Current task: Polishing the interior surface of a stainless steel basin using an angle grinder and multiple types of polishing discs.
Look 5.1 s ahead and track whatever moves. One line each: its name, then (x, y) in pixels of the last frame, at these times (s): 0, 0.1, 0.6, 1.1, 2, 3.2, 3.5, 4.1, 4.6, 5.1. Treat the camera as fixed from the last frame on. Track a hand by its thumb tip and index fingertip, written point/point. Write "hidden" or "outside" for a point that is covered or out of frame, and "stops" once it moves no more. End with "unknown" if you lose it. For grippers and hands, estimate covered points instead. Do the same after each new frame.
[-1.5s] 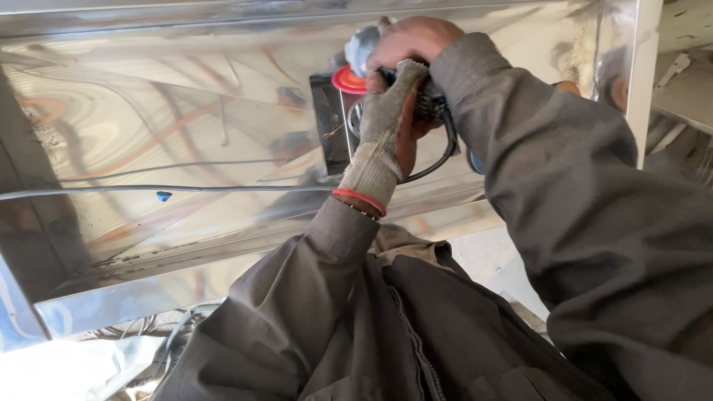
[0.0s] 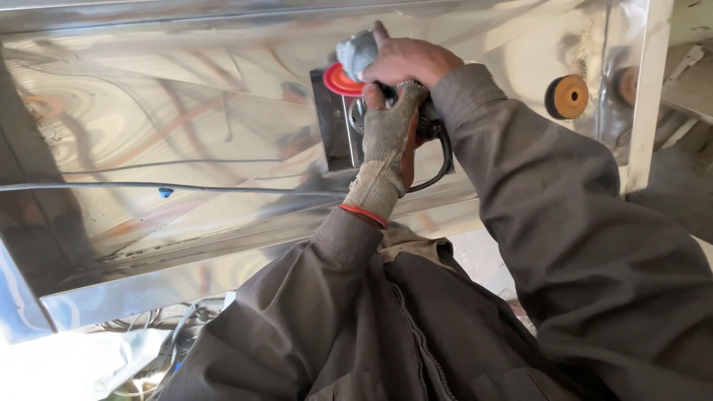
angle grinder with red polishing disc: (385, 82) (405, 79) (383, 86) (377, 93) (380, 94) (108, 211) (114, 201) (192, 172) (254, 172) (262, 172)
small blue polishing compound piece: (165, 193) (165, 193) (165, 193) (165, 193) (165, 193) (185, 207) (190, 210) (259, 174) (381, 70) (377, 70)
left hand: (379, 92)/(392, 72) (433, 83)/(412, 64) (413, 108)/(383, 77) (408, 115)/(386, 83) (408, 120)/(380, 91) (155, 258)/(135, 240) (160, 257)/(130, 241) (224, 239)/(186, 210) (266, 233)/(245, 214) (274, 231)/(255, 212)
right hand: (370, 78)/(382, 21) (388, 75)/(403, 16) (364, 85)/(379, 25) (367, 86)/(381, 28) (363, 91)/(382, 34) (183, 194)/(169, 189) (196, 200)/(193, 202) (261, 170)/(260, 166) (384, 68)/(380, 63) (376, 66)/(375, 63)

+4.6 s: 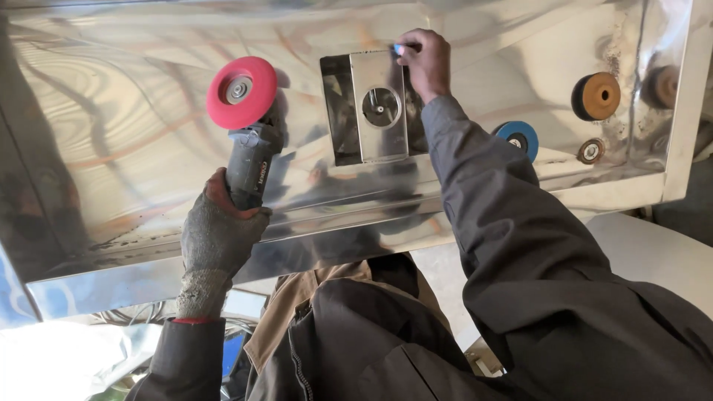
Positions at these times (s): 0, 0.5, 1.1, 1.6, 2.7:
angle grinder with red polishing disc: (253, 147) (261, 148) (275, 146) (281, 140) (334, 147)
small blue polishing compound piece: (398, 49) (393, 51) hidden hidden (477, 58)
left hand: (262, 216)/(240, 194) (271, 214)/(252, 193) (285, 213)/(265, 191) (293, 209)/(275, 179) (339, 209)/(317, 184)
right hand: (401, 49)/(396, 43) (392, 48)/(391, 44) (356, 49)/(354, 47) (355, 52)/(353, 50) (476, 64)/(479, 52)

